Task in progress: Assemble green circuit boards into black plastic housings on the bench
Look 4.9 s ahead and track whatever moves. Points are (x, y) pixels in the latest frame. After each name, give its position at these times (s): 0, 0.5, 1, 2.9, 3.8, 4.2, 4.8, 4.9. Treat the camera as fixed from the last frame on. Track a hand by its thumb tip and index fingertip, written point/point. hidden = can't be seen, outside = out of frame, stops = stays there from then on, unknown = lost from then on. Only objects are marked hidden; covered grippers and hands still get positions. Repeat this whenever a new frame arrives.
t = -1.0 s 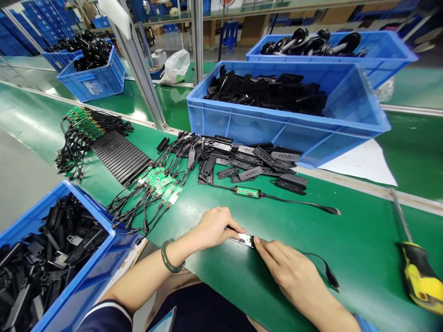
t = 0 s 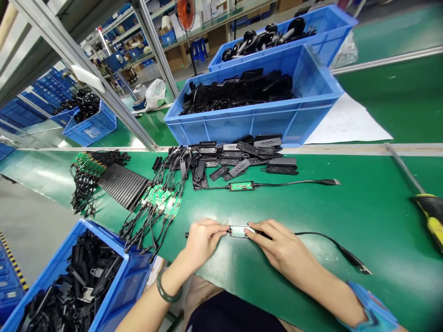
green circuit board with cables in black housing: (239, 231) (240, 232) (239, 229) (240, 195) stops
green circuit board with cables: hidden hidden hidden (254, 249) (242, 242) (243, 249) (242, 242) (242, 242)
black plastic housing: hidden hidden hidden hidden (238, 233) (240, 242) (242, 237) (242, 237)
left hand: (227, 230)/(232, 231) (229, 237)/(232, 229) (227, 233)/(230, 227) (204, 177)/(201, 172) (233, 234)/(241, 227) (240, 243)/(248, 233) (248, 243)/(250, 245) (247, 243)/(250, 244)
right hand: (259, 237)/(243, 233) (261, 237)/(243, 234) (258, 236)/(241, 232) (266, 248)/(253, 233) (250, 238)/(252, 237) (248, 238)/(248, 241) (245, 234)/(239, 228) (245, 234)/(239, 229)

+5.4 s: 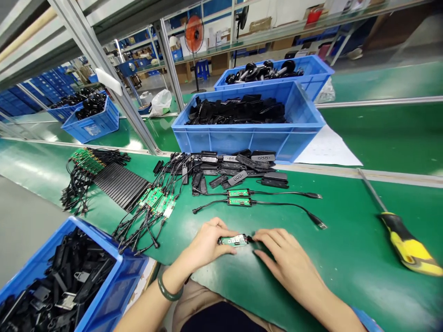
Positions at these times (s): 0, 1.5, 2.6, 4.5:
green circuit board with cables: (234, 241) (232, 239) (238, 217) (240, 208)
black plastic housing: (234, 243) (232, 240) (238, 219) (240, 211)
left hand: (238, 250)/(241, 235) (219, 241)/(224, 233) (228, 239)/(237, 232) (191, 179)/(189, 172)
right hand: (254, 250)/(252, 247) (245, 246)/(235, 242) (252, 223)/(242, 219) (268, 261)/(255, 248)

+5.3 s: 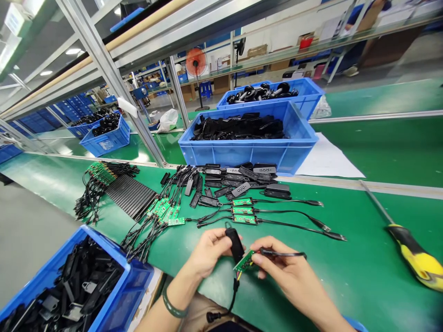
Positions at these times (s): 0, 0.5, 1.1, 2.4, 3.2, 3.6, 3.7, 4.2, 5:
green circuit board with cables: (245, 261) (250, 262) (250, 265) (245, 256) (247, 256) (238, 252) (238, 252) (239, 252) (243, 250)
black plastic housing: (235, 244) (247, 254) (249, 259) (245, 257) (247, 258) (238, 254) (238, 253) (239, 253) (243, 252)
left hand: (234, 240)/(240, 239) (248, 256)/(260, 253) (249, 254)/(257, 254) (238, 252)/(246, 247) (239, 252)/(246, 247) (238, 261)/(240, 242) (228, 259)/(233, 244) (227, 250)/(234, 249) (230, 257)/(232, 254)
right hand: (252, 252)/(250, 254) (257, 251)/(255, 249) (259, 253)/(251, 251) (259, 255)/(261, 265) (269, 261)/(254, 258) (252, 259)/(241, 250) (252, 259)/(240, 251) (252, 259)/(242, 249) (258, 256)/(245, 251)

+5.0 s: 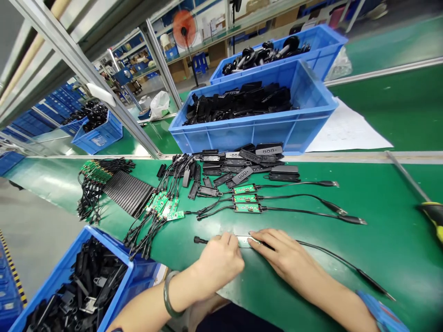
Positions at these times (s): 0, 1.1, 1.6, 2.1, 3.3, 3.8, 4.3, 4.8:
green circuit board with cables: (245, 242) (247, 218) stops
green circuit board with cables: (176, 216) hidden hidden hidden (251, 256) (251, 253) (247, 255) (248, 256)
black plastic housing: (245, 243) (247, 221) stops
black plastic housing: hidden hidden (194, 191) (199, 183) (251, 253) (248, 250) (245, 259) (247, 260)
left hand: (232, 249)/(234, 245) (145, 207)/(151, 207) (214, 238)/(215, 234) (202, 190)/(199, 177) (259, 265)/(255, 260) (248, 256)/(251, 252) (242, 253)/(249, 245) (244, 255)/(252, 246)
right hand: (261, 248)/(247, 242) (243, 279)/(231, 278) unknown

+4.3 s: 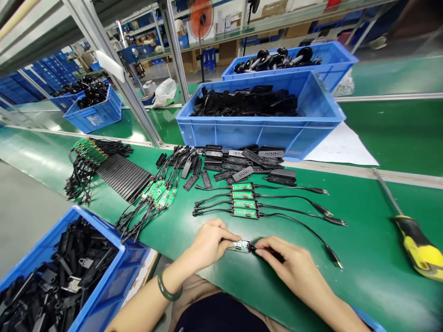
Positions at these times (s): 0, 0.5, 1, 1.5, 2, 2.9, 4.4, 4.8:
green circuit board with cables: (240, 246) (242, 248) (242, 248) (235, 246) (235, 245) (242, 222) (246, 222) (246, 222)
green circuit board with cables: hidden hidden hidden hidden hidden hidden (248, 271) (240, 257)
black plastic housing: (240, 249) (241, 250) (242, 251) (236, 248) (235, 248) (242, 224) (246, 225) (246, 225)
black plastic housing: hidden hidden hidden hidden hidden hidden (181, 191) (216, 228)
left hand: (235, 245)/(242, 238) (237, 246)/(245, 239) (237, 245)/(243, 238) (221, 241)/(228, 240) (221, 244)/(227, 245) (215, 231)/(218, 227) (186, 193)/(182, 190) (214, 224)/(223, 218)
right hand: (258, 246)/(254, 251) (270, 254)/(248, 247) (256, 251)/(245, 244) (256, 252)/(239, 247) (256, 252)/(238, 246) (263, 229)/(246, 220) (256, 271)/(238, 266) (247, 253)/(243, 250)

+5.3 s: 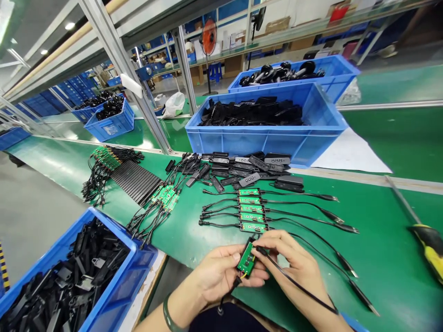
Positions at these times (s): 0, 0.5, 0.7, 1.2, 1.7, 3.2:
green circuit board with cables: (247, 260) (249, 257) (251, 255) (248, 255) (246, 253) (244, 249)
left hand: (247, 256)/(261, 255) (253, 259)/(250, 262) (247, 254)/(252, 255) (239, 252)/(246, 247) (240, 252)/(247, 247) (231, 246)/(238, 247)
right hand: (256, 248)/(253, 249) (253, 249)/(248, 241) (254, 250)/(252, 242) (265, 258)/(261, 260) (268, 262)/(256, 256) (261, 259)/(247, 255)

